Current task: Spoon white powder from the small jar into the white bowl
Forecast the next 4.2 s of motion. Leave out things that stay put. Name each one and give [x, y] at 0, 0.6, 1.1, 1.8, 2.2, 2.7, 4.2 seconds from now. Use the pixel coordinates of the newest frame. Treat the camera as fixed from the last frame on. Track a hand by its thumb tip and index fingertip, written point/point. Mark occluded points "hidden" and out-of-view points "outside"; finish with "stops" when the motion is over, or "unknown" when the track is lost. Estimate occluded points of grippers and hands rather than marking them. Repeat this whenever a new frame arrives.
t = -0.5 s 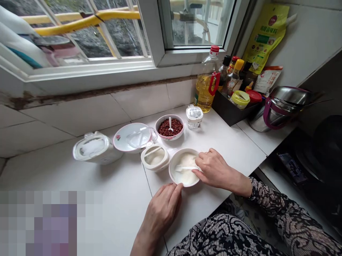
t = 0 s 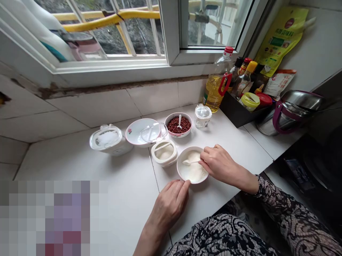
small white plastic spoon: [192, 162] [190, 164] [190, 163] [190, 166] [195, 159] [188, 144] [190, 165]
right hand: [198, 160]/[202, 163] [192, 153]/[194, 158] [194, 151]/[197, 159] [193, 154]/[197, 162] [201, 147]/[205, 156] [199, 134]/[201, 144] [192, 157]/[193, 163]

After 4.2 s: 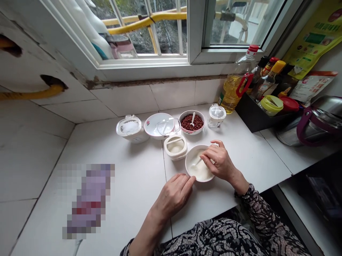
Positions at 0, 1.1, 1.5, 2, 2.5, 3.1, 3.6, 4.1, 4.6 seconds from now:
small white plastic spoon: [198, 163] [202, 156] [187, 141] [200, 159] [200, 166] [200, 151] [181, 146] [200, 161] [199, 167]
right hand: [200, 155]/[201, 161] [211, 143]/[213, 154] [198, 137]/[198, 144] [206, 147]/[209, 156] [205, 153]/[210, 163] [212, 138]/[214, 150] [192, 143]/[191, 146] [201, 151]/[207, 159] [200, 154]/[208, 163]

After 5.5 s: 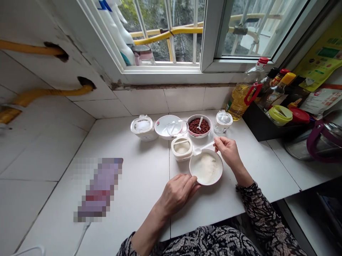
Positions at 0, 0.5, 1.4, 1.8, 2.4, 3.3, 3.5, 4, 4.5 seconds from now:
small white plastic spoon: [204, 148] [187, 147] [204, 153] [201, 163] [202, 158] [191, 146] [201, 149] [200, 162] [198, 160]
left hand: [199, 185]/[198, 180] [200, 184]/[198, 181] [200, 185]/[195, 181] [194, 179]/[192, 174] [194, 179]/[191, 174] [195, 181]/[192, 176] stops
right hand: [213, 136]/[214, 148] [200, 146]/[198, 149] [210, 143]/[212, 151] [203, 151]/[209, 160] [207, 144]/[214, 155] [199, 145]/[196, 147] [213, 139]/[210, 147] [199, 150]/[204, 156] [202, 145]/[207, 155]

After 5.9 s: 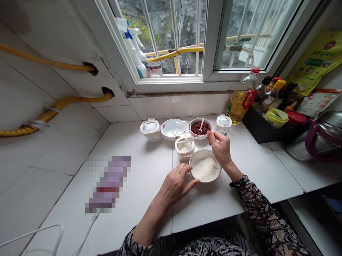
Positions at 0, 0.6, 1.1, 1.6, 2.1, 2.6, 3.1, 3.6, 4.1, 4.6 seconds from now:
small white plastic spoon: [196, 138] [201, 155] [199, 163] [202, 159] [198, 140] [198, 143] [199, 164] [199, 161] [201, 164] [205, 157]
right hand: [206, 132]/[205, 142] [206, 145]/[208, 153] [201, 152]/[208, 160] [205, 144]/[211, 155] [209, 132]/[208, 144] [208, 138]/[207, 145] [200, 154]/[204, 158] [200, 152]/[204, 158] [201, 149]/[207, 158] [207, 141]/[213, 152]

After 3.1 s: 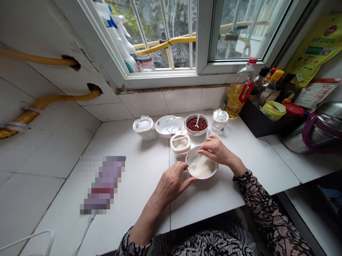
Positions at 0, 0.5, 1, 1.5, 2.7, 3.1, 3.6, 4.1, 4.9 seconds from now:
small white plastic spoon: [196, 161] [196, 158] [197, 160] [201, 153] [192, 143] [197, 141] [204, 153] [203, 155] [185, 139]
right hand: [196, 150]/[201, 154] [196, 149]/[200, 155] [197, 146]/[203, 154] [203, 137]/[210, 148] [198, 146]/[201, 149] [208, 141]/[208, 146] [207, 142]/[209, 148] [207, 140]/[211, 149] [192, 134]/[193, 138]

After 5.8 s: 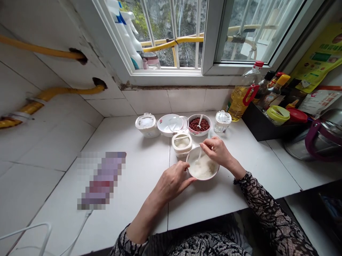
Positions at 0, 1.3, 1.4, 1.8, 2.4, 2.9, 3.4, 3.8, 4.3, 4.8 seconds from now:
small white plastic spoon: [199, 156] [194, 138] [197, 142] [200, 158] [200, 155] [201, 143] [191, 142] [200, 154] [199, 158] [202, 152]
right hand: [200, 144]/[206, 153] [202, 134]/[200, 140] [206, 134]/[204, 141] [202, 146]/[206, 153] [205, 142]/[210, 152] [209, 130]/[212, 142] [196, 143]/[198, 147] [205, 144]/[209, 152] [204, 146]/[210, 155] [209, 138]/[212, 149]

